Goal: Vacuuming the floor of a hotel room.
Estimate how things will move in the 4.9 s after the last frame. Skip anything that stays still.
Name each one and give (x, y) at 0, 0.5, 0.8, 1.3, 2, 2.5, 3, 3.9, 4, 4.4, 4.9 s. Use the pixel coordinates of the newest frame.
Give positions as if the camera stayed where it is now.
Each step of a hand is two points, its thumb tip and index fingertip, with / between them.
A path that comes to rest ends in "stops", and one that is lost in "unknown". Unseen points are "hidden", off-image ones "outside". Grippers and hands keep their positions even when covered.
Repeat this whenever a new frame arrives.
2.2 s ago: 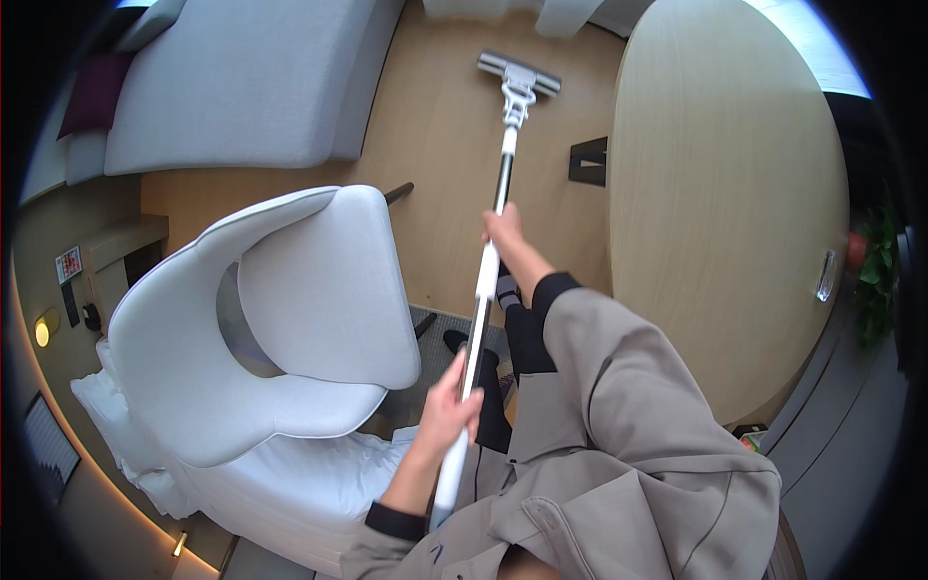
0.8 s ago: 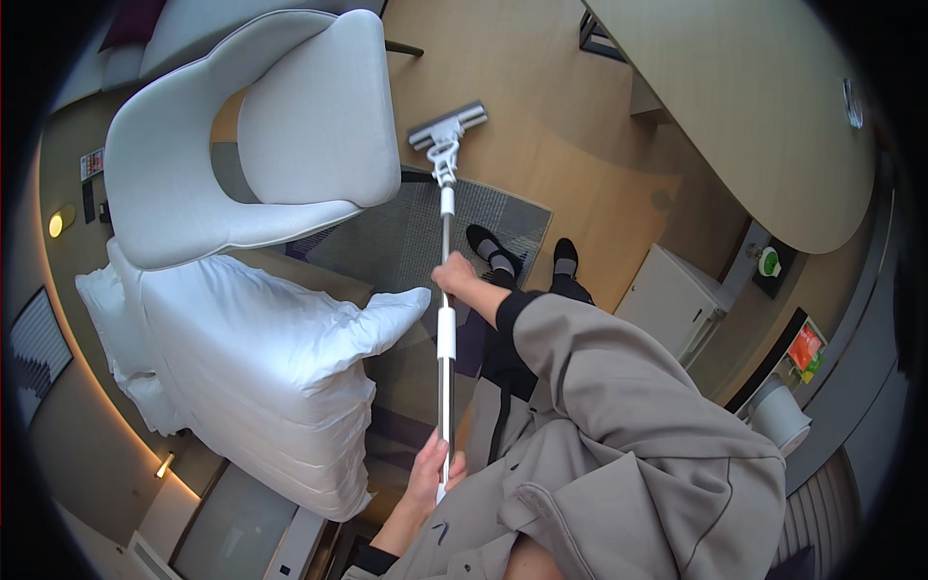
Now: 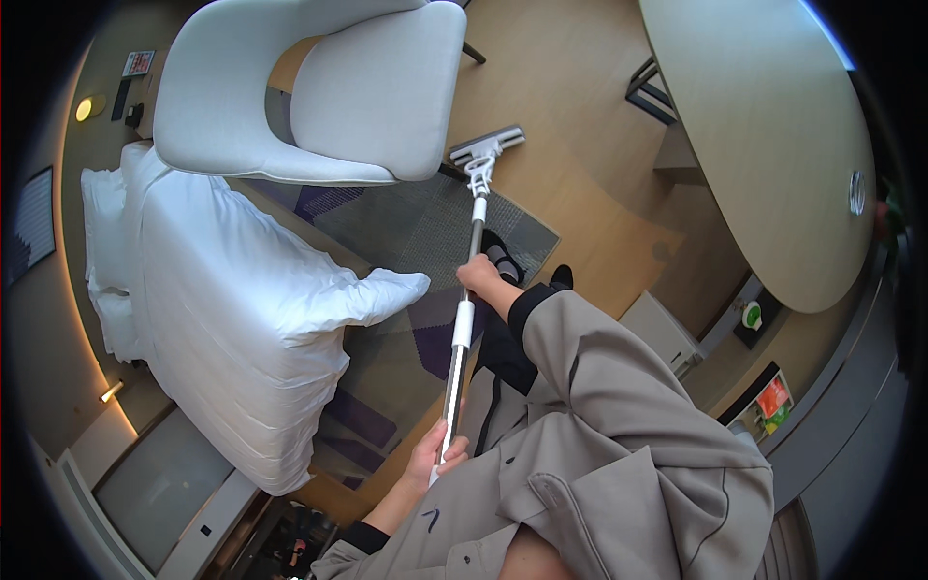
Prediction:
white and silver sponge mop: (471, 273) (479, 281) (476, 261) (528, 242) (520, 232) (524, 236) (521, 241) (490, 251) (484, 248) (495, 257) (486, 251)
left hand: (440, 430)/(463, 411) (412, 444)/(437, 428) (446, 424)/(476, 408) (479, 390)/(499, 375) (467, 365)/(490, 363) (475, 368)/(501, 363) (472, 388)/(498, 378) (474, 400)/(490, 387) (471, 393)/(490, 376) (476, 410)/(497, 399) (464, 405)/(489, 381)
right hand: (465, 275)/(478, 274) (472, 287)/(490, 285) (475, 263)/(487, 267) (521, 244)/(529, 253) (515, 235)/(521, 242) (520, 236)/(527, 240) (516, 243)/(524, 247) (494, 249)/(506, 253) (492, 246)/(503, 249) (497, 258)/(512, 259) (487, 253)/(502, 254)

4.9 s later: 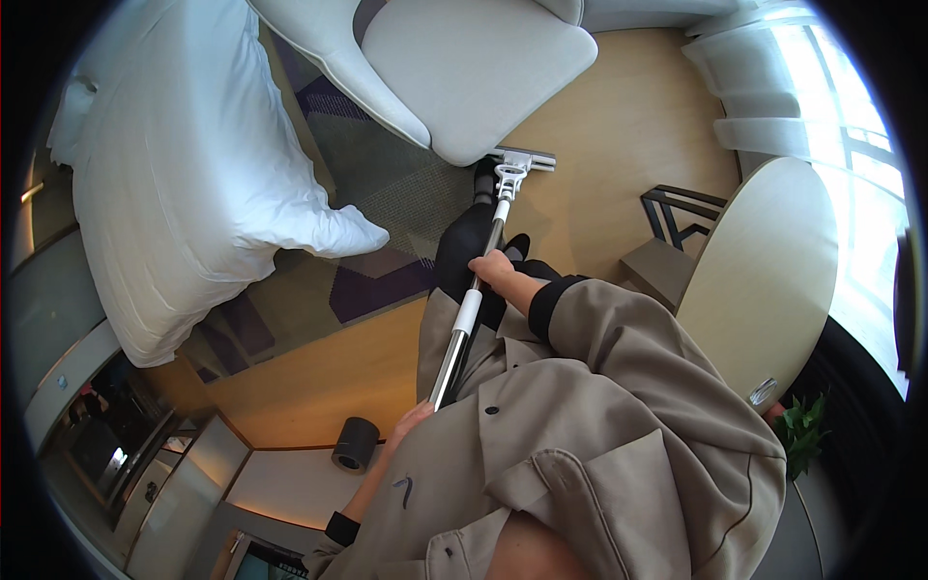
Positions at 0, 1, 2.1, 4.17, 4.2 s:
white and silver sponge mop: (481, 273) (522, 264) (569, 243) (524, 315) (517, 320)
light grey armchair: (420, 58) (420, 58) (420, 58) (423, 6) (422, 6)
left hand: (418, 401)/(446, 389) (460, 375)/(478, 365) (496, 273)/(497, 281) (373, 44)/(376, 40) (370, 46)/(372, 42)
right hand: (470, 263)/(480, 270) (502, 248)/(505, 259) (679, 267)/(712, 256) (540, 289)/(528, 278) (533, 294)/(521, 281)

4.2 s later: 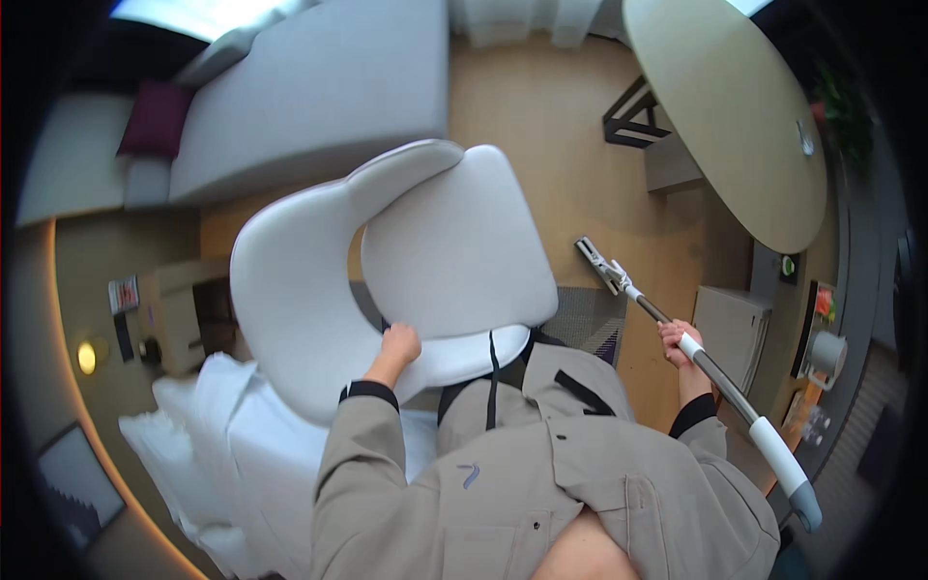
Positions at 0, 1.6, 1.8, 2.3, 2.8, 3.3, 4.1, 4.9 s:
white and silver sponge mop: (684, 341) (679, 356) (675, 354) (705, 294) (686, 293) (675, 350) (609, 382) (717, 404)
light grey armchair: (389, 275) (465, 116) (460, 101) (490, 82) (534, 91) stops
left hand: (413, 336)/(407, 331) (474, 183)/(469, 184) (462, 159)/(454, 159) (583, 173)/(582, 173) (766, 410)/(761, 400) (687, 485)/(680, 492) (713, 454)/(701, 463) (752, 529)/(747, 532)
right hand: (674, 318)/(661, 321) (681, 338)/(668, 333) (677, 332)/(663, 327) (696, 268)/(692, 269) (627, 271)/(627, 271) (645, 311)/(644, 312) (543, 344)/(547, 346) (677, 356)/(683, 356)

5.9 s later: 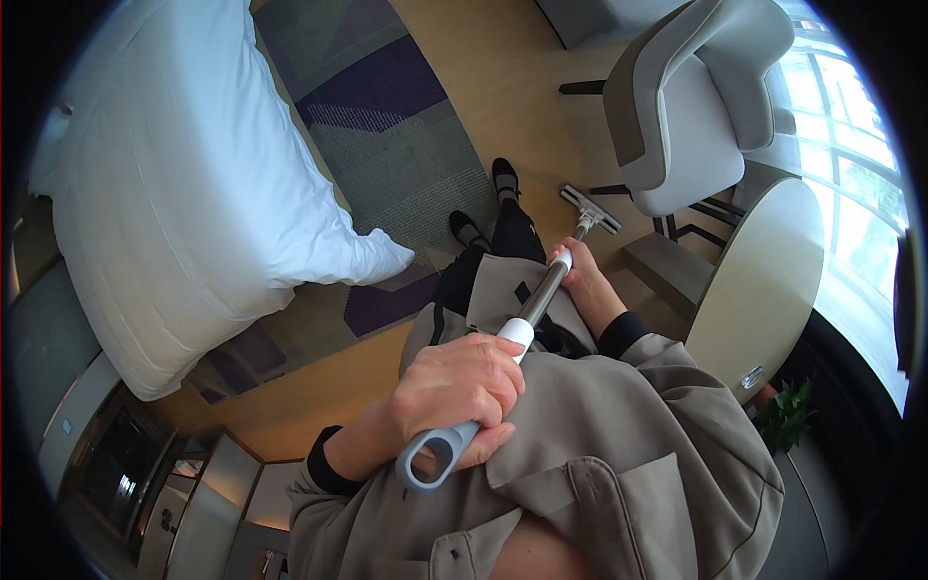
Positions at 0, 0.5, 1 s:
white and silver sponge mop: (558, 267) (558, 268) (511, 298)
left hand: (506, 419)/(491, 415) (511, 426)/(491, 421) (396, 531)/(374, 526)
right hand: (559, 238)/(560, 242) (560, 240)/(562, 243) (513, 250)/(515, 254)

